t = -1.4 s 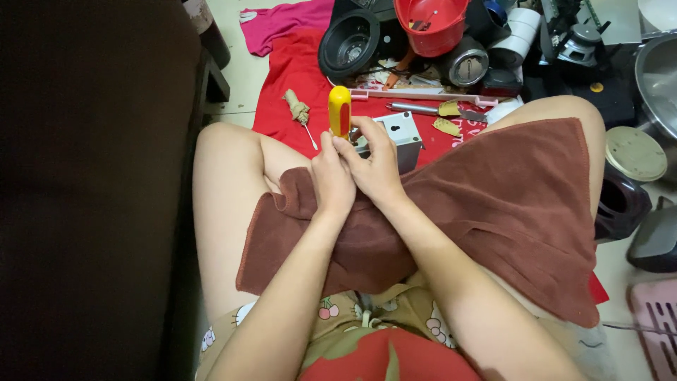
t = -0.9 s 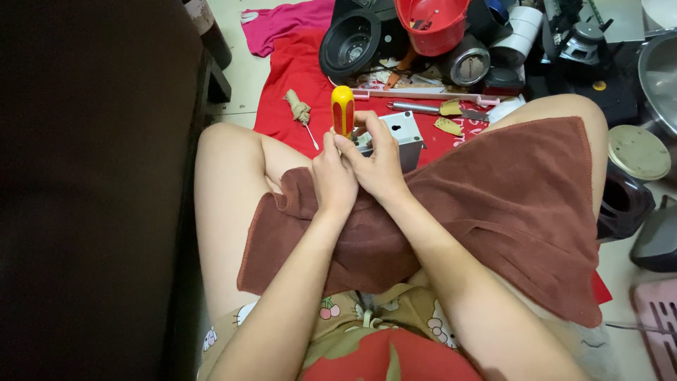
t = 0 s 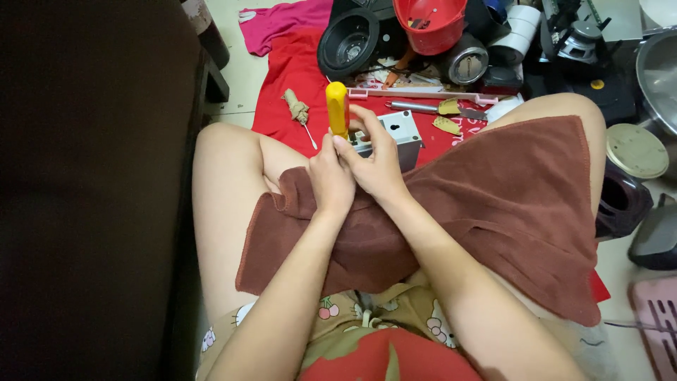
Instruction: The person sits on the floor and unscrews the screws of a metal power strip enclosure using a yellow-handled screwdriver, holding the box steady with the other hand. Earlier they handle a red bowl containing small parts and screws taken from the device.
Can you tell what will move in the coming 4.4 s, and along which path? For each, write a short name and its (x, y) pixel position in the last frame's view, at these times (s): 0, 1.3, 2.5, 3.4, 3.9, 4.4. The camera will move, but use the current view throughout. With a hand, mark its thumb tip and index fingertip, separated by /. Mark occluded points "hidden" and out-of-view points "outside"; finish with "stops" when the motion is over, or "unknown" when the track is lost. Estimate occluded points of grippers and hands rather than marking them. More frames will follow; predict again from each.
yellow-handled screwdriver: (338, 117) (340, 121) (346, 121) (343, 121) (348, 125) (349, 128)
left hand: (342, 147)/(342, 142) (346, 141)/(339, 150) (360, 138)/(339, 124) (354, 138)/(341, 131) (362, 138)/(340, 133) (367, 139)/(346, 139)

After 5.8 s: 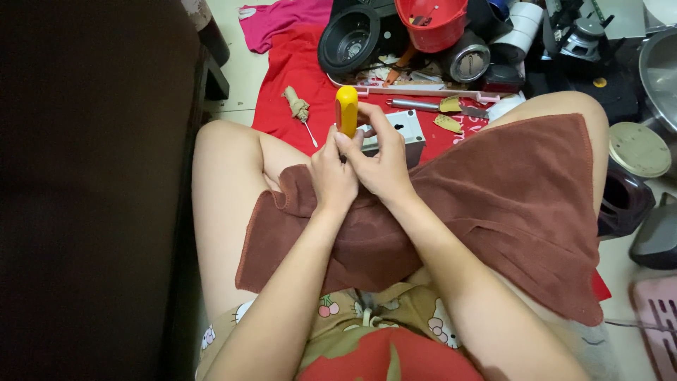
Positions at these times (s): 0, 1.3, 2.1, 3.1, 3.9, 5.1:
yellow-handled screwdriver: (346, 122) (349, 125) (351, 129) (351, 134) (387, 93) (344, 93)
metal power strip enclosure: (388, 139) (389, 141) (388, 142) (389, 142) (373, 146) (393, 141)
left hand: (361, 137)/(346, 133) (364, 138)/(350, 144) (365, 139)/(351, 150) (362, 143)/(356, 145) (350, 172)/(345, 136) (366, 167)/(335, 123)
right hand: (334, 135)/(346, 109) (333, 137)/(350, 115) (333, 137)/(349, 116) (325, 141)/(350, 122) (360, 85)/(395, 71) (325, 94)/(344, 73)

